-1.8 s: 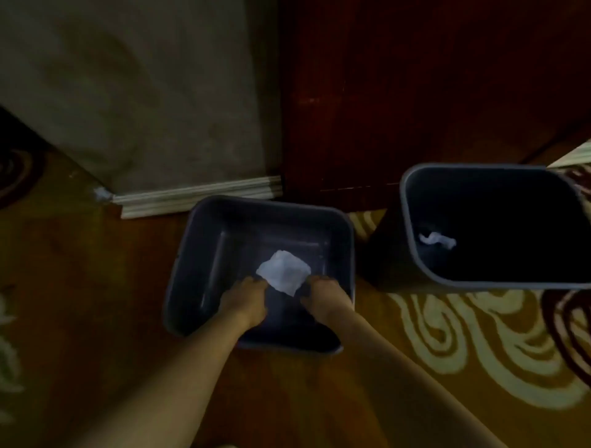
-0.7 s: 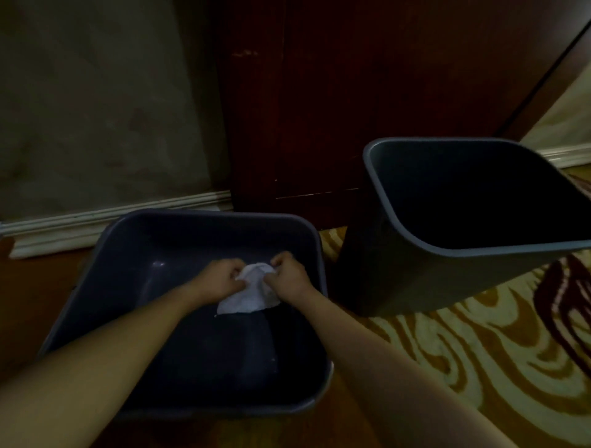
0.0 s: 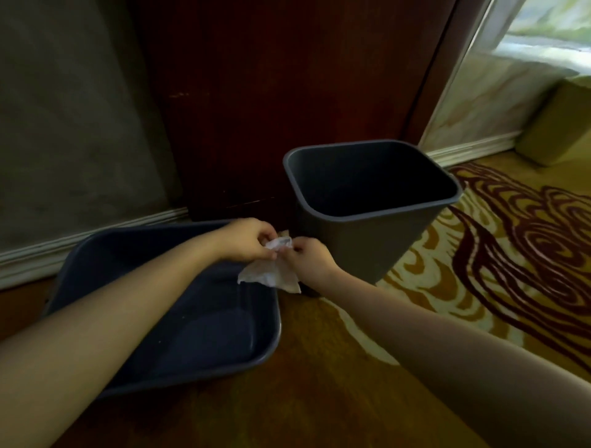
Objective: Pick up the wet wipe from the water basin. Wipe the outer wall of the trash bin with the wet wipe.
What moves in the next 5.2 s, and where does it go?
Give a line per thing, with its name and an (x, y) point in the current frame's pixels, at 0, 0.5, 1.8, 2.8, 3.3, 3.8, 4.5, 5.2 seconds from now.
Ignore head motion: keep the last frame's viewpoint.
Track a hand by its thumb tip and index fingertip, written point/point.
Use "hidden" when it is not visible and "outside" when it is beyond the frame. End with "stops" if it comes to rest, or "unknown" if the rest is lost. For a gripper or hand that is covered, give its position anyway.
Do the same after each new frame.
white wet wipe: (272, 266) (390, 287) (433, 187) (404, 231) (481, 295) (396, 264) (481, 324) (469, 291)
gray plastic trash bin: (365, 217) (365, 217) (400, 253) (382, 253) stops
left hand: (280, 256)/(281, 249) (389, 230)/(390, 225) (415, 176)/(421, 186) (383, 183)/(386, 190) (393, 180)/(393, 190) (389, 183)/(384, 194) (385, 185)/(380, 193) (389, 183)/(385, 190)
right hand: (281, 245)/(282, 257) (406, 269)/(398, 271) (417, 208)/(427, 176) (388, 246)/(394, 223) (486, 300)/(466, 300) (372, 284)/(382, 260) (488, 326)/(470, 326) (464, 289)/(464, 282)

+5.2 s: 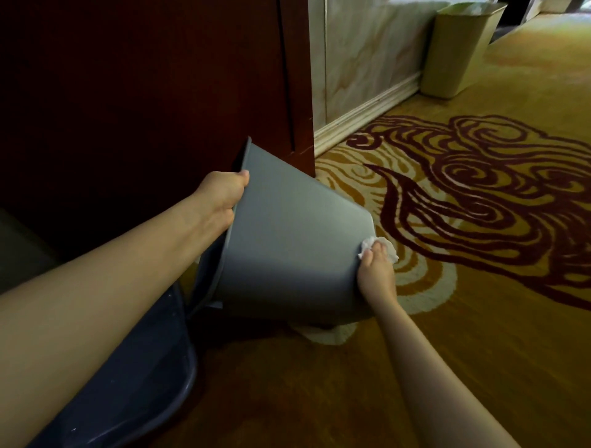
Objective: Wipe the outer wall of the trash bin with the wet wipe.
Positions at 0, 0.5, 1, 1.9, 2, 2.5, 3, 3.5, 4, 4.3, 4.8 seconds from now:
white wet wipe: (378, 247) (371, 207) (351, 196) (326, 183) (287, 190) (271, 276) (371, 269) (291, 180) (235, 164) (280, 186) (377, 208)
gray plastic trash bin: (288, 242) (285, 244) (289, 244) (283, 247) (283, 247) (289, 246) (283, 214) (271, 232) (276, 239) (278, 241) (279, 220)
left hand: (250, 172)/(255, 178) (241, 178)/(253, 182) (252, 174)/(264, 179) (247, 180)/(260, 182) (248, 180)/(262, 184) (248, 179)/(260, 183) (225, 166)/(245, 171) (200, 220)/(218, 208) (212, 134)/(237, 168) (222, 147)/(232, 166) (202, 192)/(219, 195)
right hand: (370, 247)/(373, 239) (373, 209)/(357, 220) (344, 205)/(346, 192) (316, 198)/(311, 188) (277, 211)/(274, 187) (260, 316)/(256, 280) (368, 276)/(356, 277) (295, 205)/(289, 182) (233, 175)/(232, 151) (274, 203)/(275, 176) (376, 215)/(364, 219)

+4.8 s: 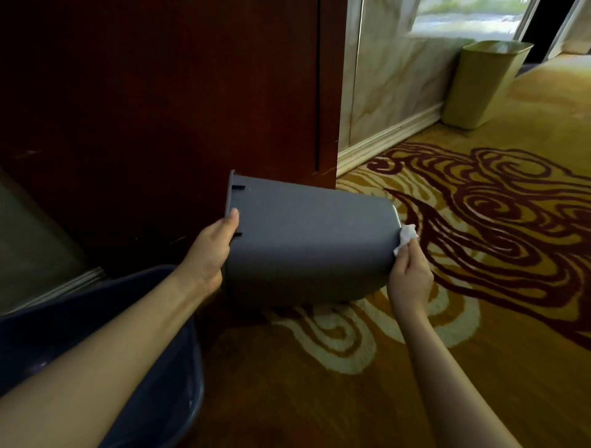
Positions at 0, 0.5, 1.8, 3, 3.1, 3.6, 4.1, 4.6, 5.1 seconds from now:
white wet wipe: (406, 237) (245, 201) (256, 254) (220, 233) (251, 230) (398, 212) (229, 260) (394, 247) (428, 277)
gray plastic trash bin: (309, 242) (302, 250) (303, 271) (308, 283) (308, 286) (305, 288) (309, 287) (303, 280) (311, 302)
left hand: (237, 209)/(252, 212) (213, 227)/(246, 236) (218, 213)/(247, 226) (212, 220)/(244, 226) (219, 223)/(251, 234) (222, 226)/(249, 239) (222, 222)/(253, 245) (223, 215)/(249, 230) (233, 235)/(245, 245)
right hand: (406, 244)/(392, 246) (256, 216)/(250, 191) (270, 275)/(263, 245) (231, 237)/(224, 228) (261, 233)/(257, 226) (403, 220)/(400, 222) (236, 279)/(237, 251) (391, 262)/(396, 243) (430, 281)/(413, 298)

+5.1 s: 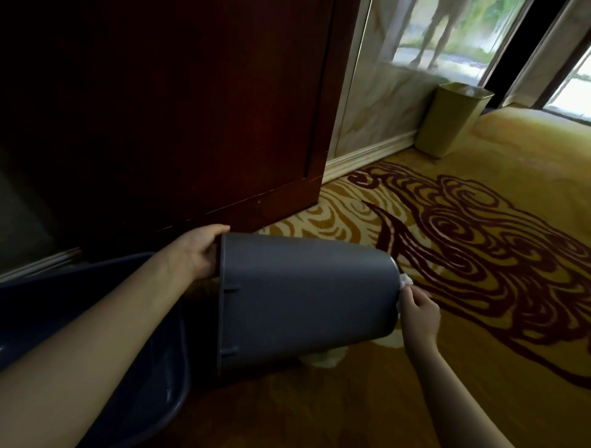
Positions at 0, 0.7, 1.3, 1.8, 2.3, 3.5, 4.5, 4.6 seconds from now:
white wet wipe: (404, 282) (235, 253) (346, 262) (208, 246) (328, 232) (370, 271) (226, 181) (221, 181)
gray plastic trash bin: (303, 297) (284, 268) (269, 285) (274, 281) (268, 280) (276, 276) (283, 267) (283, 267)
left hand: (235, 228)/(245, 239) (224, 249)/(242, 248) (211, 278)/(229, 276) (203, 246)/(219, 245) (207, 247)/(220, 246) (214, 241)/(221, 225) (223, 260)/(241, 229) (224, 260)/(241, 229)
right hand: (405, 286)/(390, 299) (237, 266)/(235, 255) (350, 267)/(346, 270) (221, 251)/(211, 235) (330, 236)/(333, 232) (374, 269)/(372, 261) (223, 222)/(220, 172) (227, 217)/(219, 169)

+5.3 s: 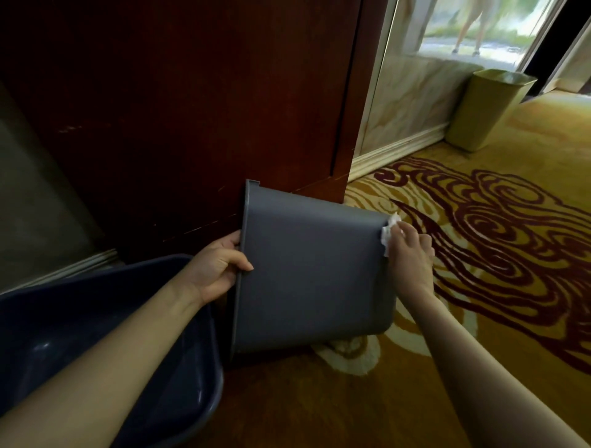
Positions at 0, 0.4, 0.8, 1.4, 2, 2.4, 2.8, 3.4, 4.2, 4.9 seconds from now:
white wet wipe: (390, 233) (304, 192) (306, 196) (377, 225) (331, 204) (290, 231) (398, 245) (259, 231) (336, 213) (392, 232)
gray plastic trash bin: (312, 270) (319, 265) (320, 266) (303, 272) (305, 277) (309, 283) (305, 285) (321, 247) (327, 254) (327, 264)
left hand: (251, 271)/(271, 231) (260, 265)/(282, 231) (251, 277)/(274, 239) (242, 189)/(263, 203) (238, 190)/(258, 207) (238, 205)/(255, 212) (249, 202)/(259, 212) (250, 215)/(276, 226) (270, 220)/(280, 219) (264, 207)/(272, 217)
right hand: (390, 253)/(391, 226) (309, 200)/(309, 179) (310, 202)/(311, 193) (385, 231)/(382, 221) (334, 220)/(339, 198) (298, 249)/(300, 228) (409, 250)/(409, 248) (270, 239)/(261, 216) (348, 219)/(347, 201) (401, 241)/(395, 226)

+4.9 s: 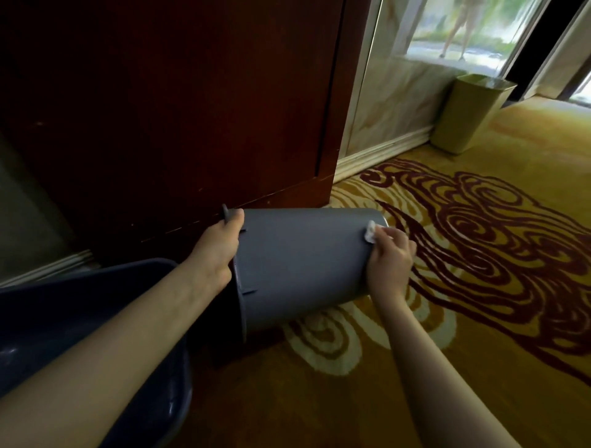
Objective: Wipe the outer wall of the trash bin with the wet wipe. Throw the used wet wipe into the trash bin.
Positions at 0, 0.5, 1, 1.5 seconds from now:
white wet wipe: (372, 232) (371, 304) (392, 250) (305, 207)
gray plastic trash bin: (307, 264) (287, 246) (289, 262) (284, 259)
left hand: (242, 207)/(252, 217) (251, 216)/(268, 217) (237, 268)/(252, 272) (200, 261)/(202, 269)
right hand: (381, 241)/(376, 227) (368, 302)/(355, 303) (391, 249)/(380, 251) (310, 195)/(300, 187)

